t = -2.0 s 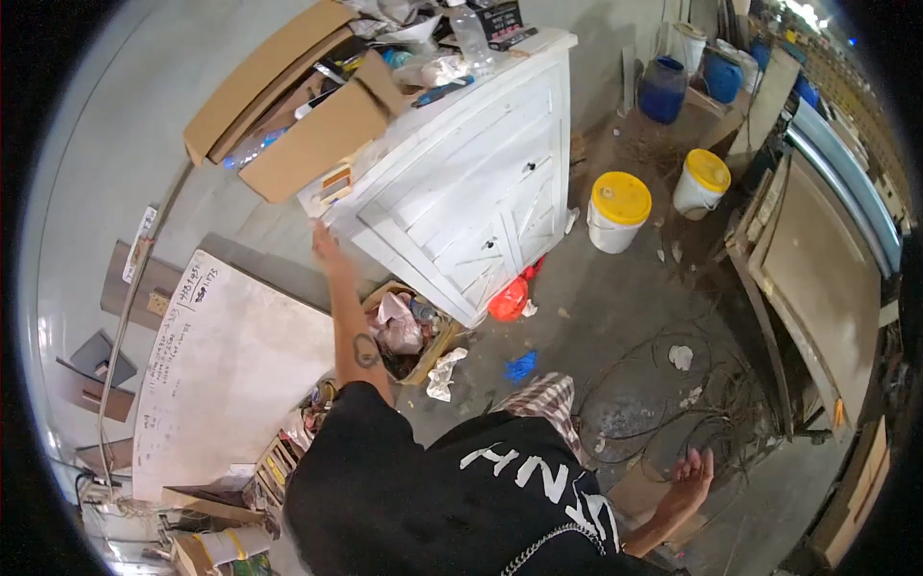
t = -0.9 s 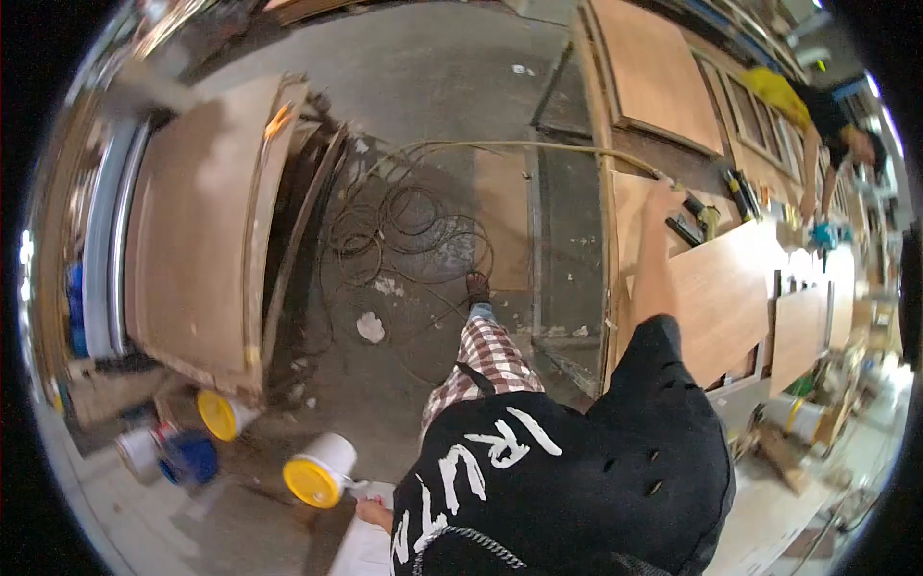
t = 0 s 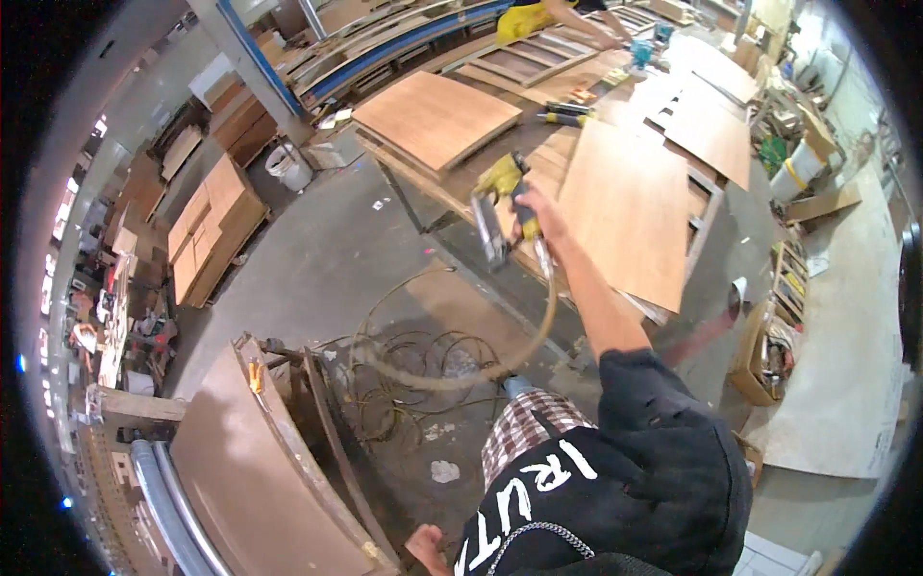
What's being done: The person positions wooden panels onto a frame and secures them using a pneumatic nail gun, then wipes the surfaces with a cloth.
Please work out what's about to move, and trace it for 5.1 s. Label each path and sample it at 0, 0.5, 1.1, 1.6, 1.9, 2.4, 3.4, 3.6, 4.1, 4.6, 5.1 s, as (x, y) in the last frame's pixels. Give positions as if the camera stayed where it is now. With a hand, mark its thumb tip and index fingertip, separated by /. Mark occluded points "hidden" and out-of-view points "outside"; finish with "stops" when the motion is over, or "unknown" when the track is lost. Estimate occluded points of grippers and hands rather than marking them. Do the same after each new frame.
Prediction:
yellow pneumatic nail gun with air hose: (505, 199) (692, 390) (862, 376) (862, 227) (840, 147) (716, 118) stops
light wood veneer panel: (627, 213) (627, 213) (627, 213) (627, 213) (627, 213) (627, 213) (625, 213) (633, 208) (655, 207) stops
left hand: (433, 524)/(435, 533) (482, 502)/(482, 514) (606, 425)/(598, 432) (647, 395)/(649, 400) (670, 366)/(669, 372) (687, 343)/(695, 354) (661, 333)/(658, 335) (661, 331)/(659, 335) (658, 330)/(654, 341) (653, 336)/(653, 347) (658, 329)/(645, 335)
right hand: (528, 193)/(522, 193) (690, 410)/(694, 397) (862, 375)/(859, 382) unknown

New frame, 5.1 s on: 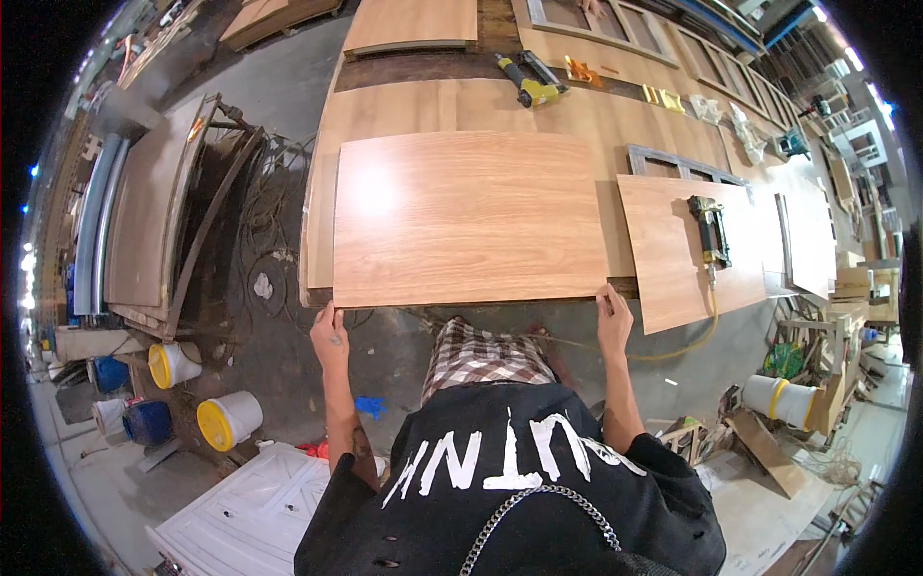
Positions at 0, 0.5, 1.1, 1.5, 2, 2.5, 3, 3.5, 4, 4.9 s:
yellow pneumatic nail gun with air hose: (710, 230) (710, 230) (710, 230) (710, 230) (710, 230) (710, 230) (710, 230) (720, 234) (624, 330) (676, 296)
light wood veneer panel: (469, 216) (464, 219) (468, 222) (477, 222) (475, 222) (478, 216) (531, 210) (530, 203) (512, 205) (507, 205)
left hand: (338, 310)/(331, 302) (339, 313)/(336, 310) (333, 318)/(330, 316) (333, 314)/(330, 312) (336, 313)/(331, 311) (329, 311)/(328, 309) (591, 253)/(584, 226) (571, 243)/(570, 215) (574, 243)/(577, 213) (586, 225)/(586, 196)
right hand: (600, 297)/(604, 288) (600, 303)/(606, 291) (593, 299)/(603, 287) (592, 302)/(604, 289) (596, 299)/(605, 288) (590, 299)/(599, 290) (600, 302)/(605, 292) (718, 238)/(721, 232) (615, 335)/(617, 331) (666, 296)/(667, 294)

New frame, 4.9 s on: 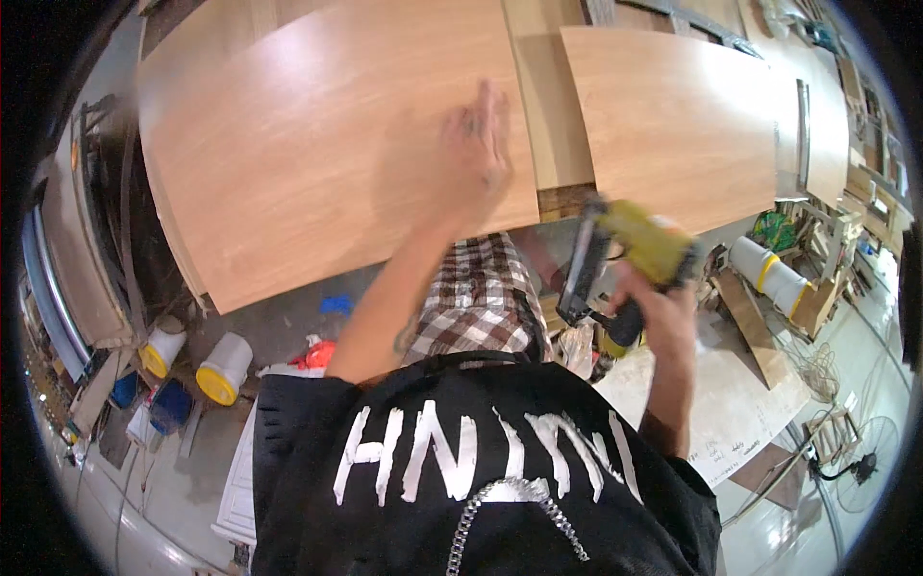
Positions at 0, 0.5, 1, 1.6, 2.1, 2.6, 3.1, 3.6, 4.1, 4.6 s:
yellow pneumatic nail gun with air hose: (635, 259) outside outside outside outside (106, 122) (139, 112) (142, 122) (184, 282) (221, 308)
light wood veneer panel: (339, 144) (380, 76) (335, 83) (327, 127) (271, 143) (247, 174) (248, 175) (198, 229) (278, 200) (288, 156)
left hand: (492, 122)/(484, 79) (465, 15)/outside (460, 21)/outside (475, 27)/outside (220, 152)/(180, 149) (211, 115)/(188, 115) (207, 115)/(190, 114) (166, 201)/(168, 193) (295, 283)/(263, 270) (305, 276)/(269, 262)
right hand: (617, 263)/(622, 249) outside outside outside outside (108, 135)/(129, 98) (148, 112)/(159, 95) (154, 120)/(164, 102) (196, 270)/(200, 250) (238, 299)/(241, 282)

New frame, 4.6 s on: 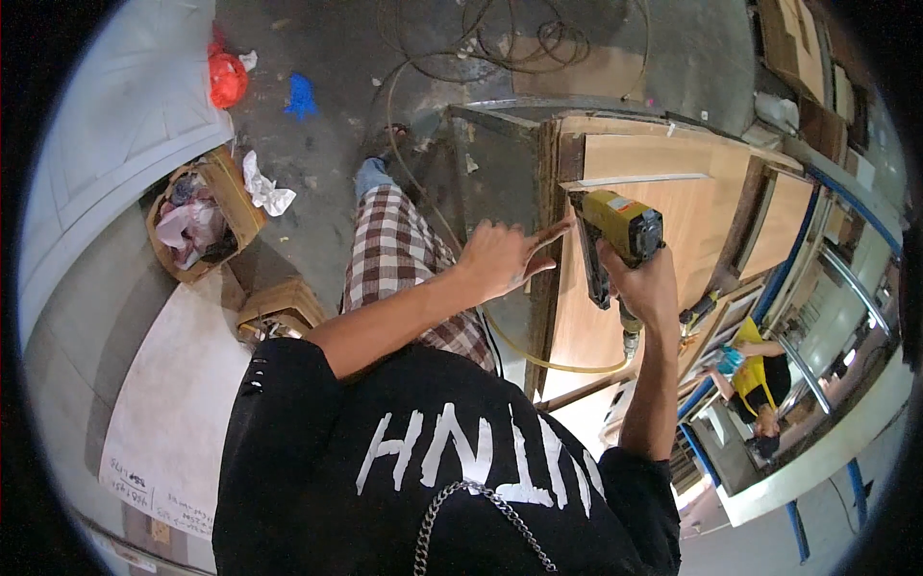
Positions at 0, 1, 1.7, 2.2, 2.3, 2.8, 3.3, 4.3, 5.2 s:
yellow pneumatic nail gun with air hose: (616, 238) (568, 430) (506, 490) (560, 447) (556, 447) (552, 455) stops
left hand: (548, 265)/(564, 217) (529, 301)/(548, 272) (509, 349)/(492, 346) (491, 379)/(508, 359) (491, 380)/(509, 359) (499, 371)/(522, 357) (516, 370)/(528, 361) (532, 358)/(541, 347) (544, 365)/(545, 362)
right hand: (600, 245)/(605, 247) (558, 426)/(560, 421) (501, 485)/(498, 483) (553, 440)/(559, 447) (554, 436)/(560, 442) (519, 444)/(528, 444) (511, 442)/(519, 446) (521, 439)/(533, 447) (527, 441)/(530, 441)

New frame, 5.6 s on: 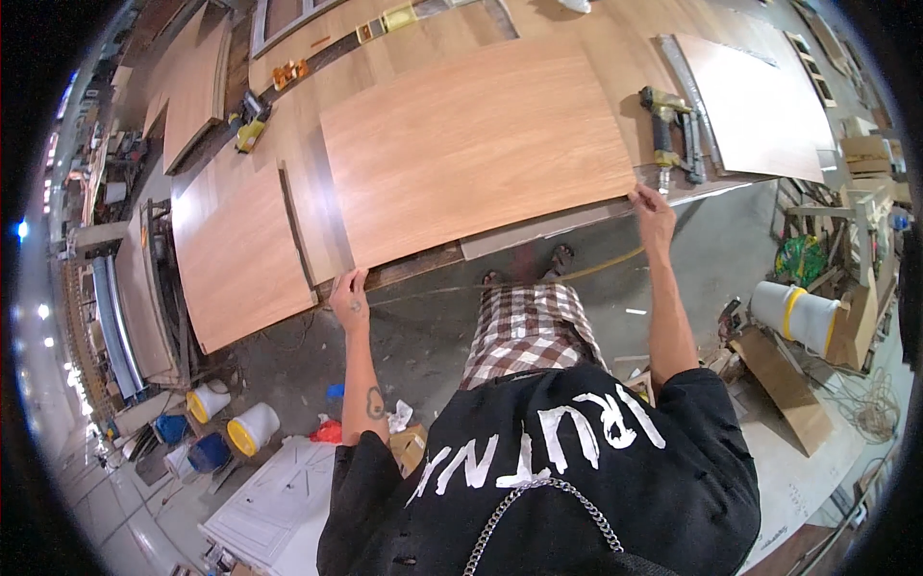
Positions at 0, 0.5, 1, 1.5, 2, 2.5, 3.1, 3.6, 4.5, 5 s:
yellow pneumatic nail gun with air hose: (669, 127) (669, 127) (669, 127) (667, 121) (669, 225) (650, 222) (702, 159) (585, 6) (569, 21) outside
light wood veneer panel: (476, 144) (477, 144) (483, 145) (510, 129) (494, 125) (496, 131) (488, 116) (468, 90) (455, 114) (474, 119)
left hand: (360, 271)/(355, 273) (363, 270)/(356, 272) (478, 212)/(452, 191) (604, 147)/(589, 122) (586, 150)/(577, 123) (580, 151)/(568, 124) (553, 120)/(546, 90) (538, 75)/(526, 48) (550, 79)/(536, 57) (398, 108)/(377, 96)
right hand: (632, 193)/(638, 186) (629, 195)/(638, 185) (627, 197)/(635, 188) (650, 142)/(677, 116) (661, 240)/(660, 235) (639, 238)/(641, 232) (689, 169)/(690, 174) (575, 14)/(594, 20) (561, 24)/(574, 27) outside/(621, 3)

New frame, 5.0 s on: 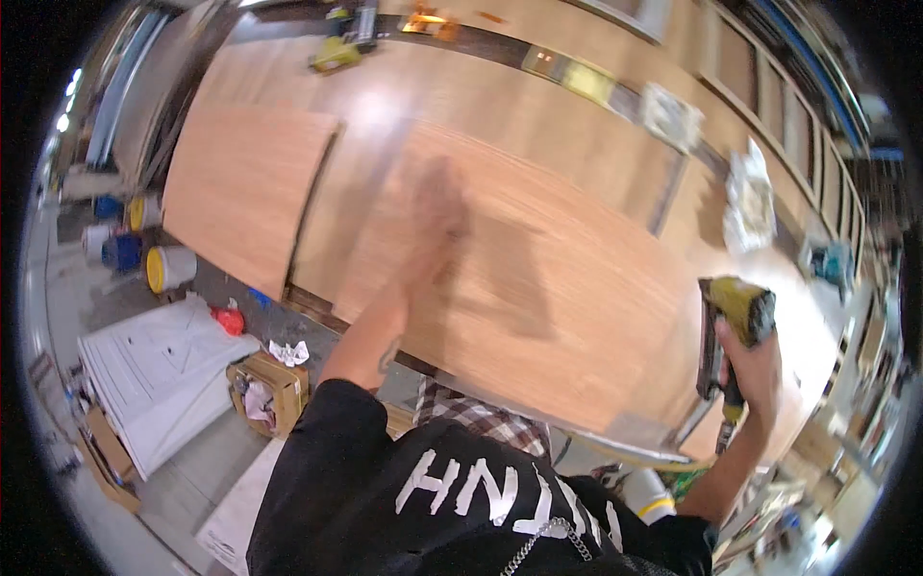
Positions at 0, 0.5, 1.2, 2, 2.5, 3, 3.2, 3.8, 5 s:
yellow pneumatic nail gun with air hose: (733, 328) (519, 108) (517, 97) (523, 89) (543, 96) (522, 92) (485, 146) (378, 282) (443, 245)
light wood veneer panel: (519, 274) (524, 266) (532, 264) (511, 280) (508, 288) (503, 288) (499, 291) (485, 328) (496, 320)
left hand: (466, 199)/(456, 169) (529, 192)/(489, 152) (528, 192)/(501, 157) (461, 343)/(420, 320) (451, 333)/(418, 321) (459, 341)/(414, 319) (455, 343)/(417, 318) (459, 330)/(423, 304) (472, 335)/(450, 310)
right hand: (718, 322)/(727, 322) (490, 113)/(522, 110) (490, 99)/(518, 106) (490, 84)/(517, 86) (508, 78)/(528, 86) (493, 85)/(521, 87) (456, 161)/(481, 152) (374, 301)/(378, 291) (420, 267)/(434, 252)

